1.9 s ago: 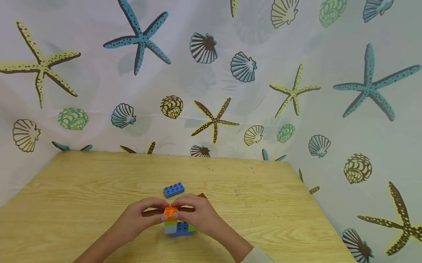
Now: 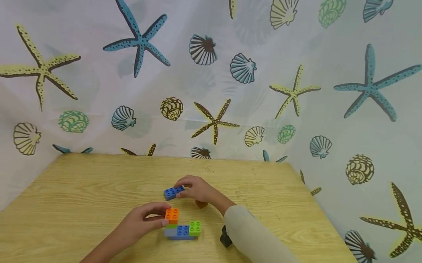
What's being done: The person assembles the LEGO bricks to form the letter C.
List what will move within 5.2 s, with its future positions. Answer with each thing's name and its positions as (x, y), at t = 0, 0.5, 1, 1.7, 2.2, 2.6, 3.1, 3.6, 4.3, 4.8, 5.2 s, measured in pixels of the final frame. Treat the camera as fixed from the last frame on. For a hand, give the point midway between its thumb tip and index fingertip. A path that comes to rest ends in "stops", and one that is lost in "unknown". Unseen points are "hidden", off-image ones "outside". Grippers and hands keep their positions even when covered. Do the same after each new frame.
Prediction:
long blue brick: (174, 193) (174, 193) (174, 192) (179, 191) (186, 197) (189, 203) (188, 209) stops
right hand: (168, 185) (167, 185) (166, 185) (171, 184) (178, 190) (181, 196) (179, 203) (178, 205) (177, 206) (180, 203) (192, 190)

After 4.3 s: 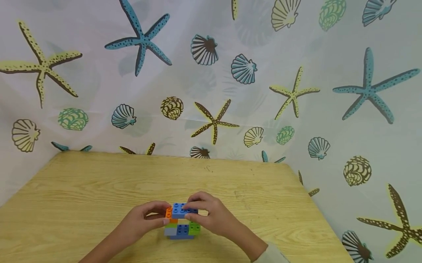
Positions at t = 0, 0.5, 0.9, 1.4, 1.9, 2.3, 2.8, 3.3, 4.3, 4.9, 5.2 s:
small brown-orange brick: (201, 202) (201, 202) (201, 202) (201, 202) (201, 201) (201, 201) (201, 203) (204, 204) (201, 216) (197, 219) (196, 219)
left hand: (164, 203) (164, 202) (167, 197) (174, 201) stops
right hand: (177, 205) (179, 202) (192, 189) (195, 190) (191, 194) (191, 196) (190, 197) (192, 197) (190, 208) (188, 210) (187, 210)

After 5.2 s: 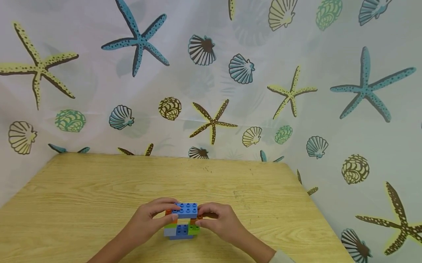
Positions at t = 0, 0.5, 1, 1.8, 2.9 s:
right hand: (186, 211) (186, 210) (187, 209) (191, 206) (191, 202)

